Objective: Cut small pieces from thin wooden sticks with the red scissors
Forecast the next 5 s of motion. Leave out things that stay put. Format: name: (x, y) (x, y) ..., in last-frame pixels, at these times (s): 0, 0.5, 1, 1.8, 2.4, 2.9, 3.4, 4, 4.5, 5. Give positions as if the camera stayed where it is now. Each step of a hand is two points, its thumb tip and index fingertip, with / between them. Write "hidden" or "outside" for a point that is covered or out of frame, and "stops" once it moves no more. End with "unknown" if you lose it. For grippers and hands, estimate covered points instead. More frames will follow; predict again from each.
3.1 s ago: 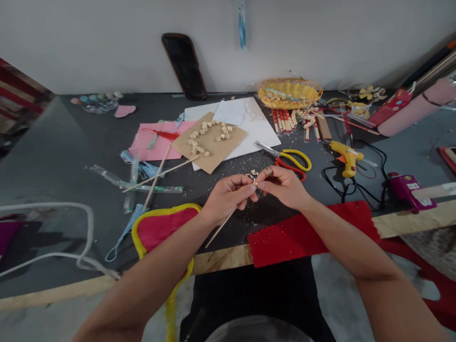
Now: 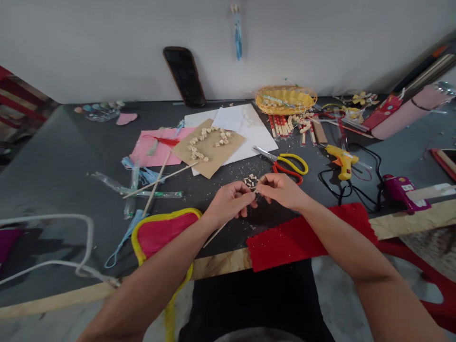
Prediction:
right hand: (255, 187)/(259, 192) (255, 187)/(258, 192) (254, 184)/(258, 190) (254, 182)/(256, 187) (253, 182)/(255, 184) stops

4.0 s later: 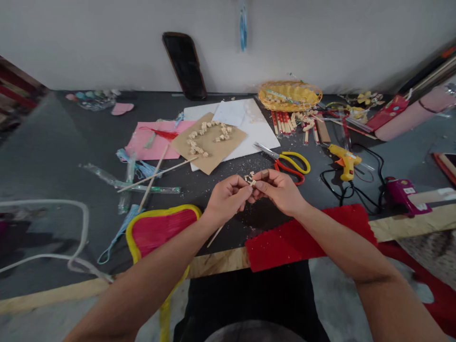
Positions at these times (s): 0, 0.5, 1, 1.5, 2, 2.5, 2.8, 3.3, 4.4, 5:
thin wooden stick: (231, 215) (230, 215) (230, 215) (225, 211) (220, 203) (219, 203) (219, 203) (224, 209) (229, 214) (229, 215)
left hand: (255, 188)/(249, 193) (254, 187)/(249, 194) (254, 187)/(248, 194) (247, 180)/(241, 188) (237, 171)/(231, 180) (237, 171)/(231, 179) (238, 171)/(231, 180) (248, 177)/(239, 185) (255, 187)/(247, 193) (255, 189)/(249, 194)
right hand: (254, 183)/(254, 180) (254, 183)/(254, 180) (254, 183)/(254, 180) (261, 177)/(260, 174) (267, 178)/(260, 178) (255, 176)/(255, 177) (255, 176)/(255, 179) (263, 173)/(256, 172) (254, 184)/(254, 181) (255, 185)/(255, 183)

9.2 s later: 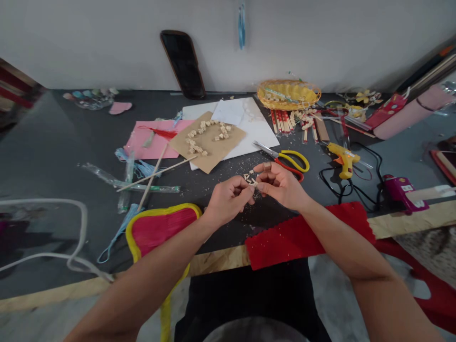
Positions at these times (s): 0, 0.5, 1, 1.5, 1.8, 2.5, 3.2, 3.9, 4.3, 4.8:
thin wooden stick: (229, 214) (226, 210) (222, 205) (220, 202) (219, 200) (219, 198) (220, 199) (219, 202) (220, 199) (217, 196)
scissors with red and yellow handles: (282, 159) (282, 159) (280, 159) (280, 158) (279, 156) (257, 185) (260, 186) (259, 186) (261, 185) (261, 180)
left hand: (254, 189)/(249, 195) (249, 181)/(243, 189) (242, 173)/(234, 181) (236, 168)/(229, 177) (234, 167)/(227, 177) (238, 174)/(232, 180) (240, 175)/(235, 181) (241, 180)/(234, 183) (241, 175)/(235, 179) (239, 176)/(235, 179)
right hand: (256, 186)/(256, 172) (260, 182)/(254, 178) (278, 167)/(278, 159) (284, 165)/(286, 153) (270, 173)/(278, 141) (255, 216)/(246, 179) (254, 207)/(246, 173) (254, 212)/(246, 172) (253, 203)/(249, 171) (254, 202)/(251, 167)

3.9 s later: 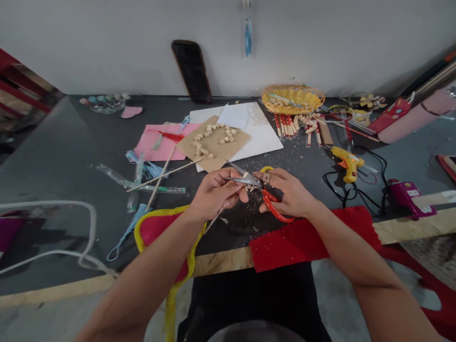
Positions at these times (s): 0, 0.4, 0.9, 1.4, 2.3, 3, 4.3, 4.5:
right hand: (259, 213)/(251, 175) (258, 205)/(254, 173) (259, 204)/(256, 169) (258, 200)/(256, 173) (259, 202)/(256, 171) (259, 202)/(256, 173) (258, 203)/(256, 171) (259, 206)/(255, 171)

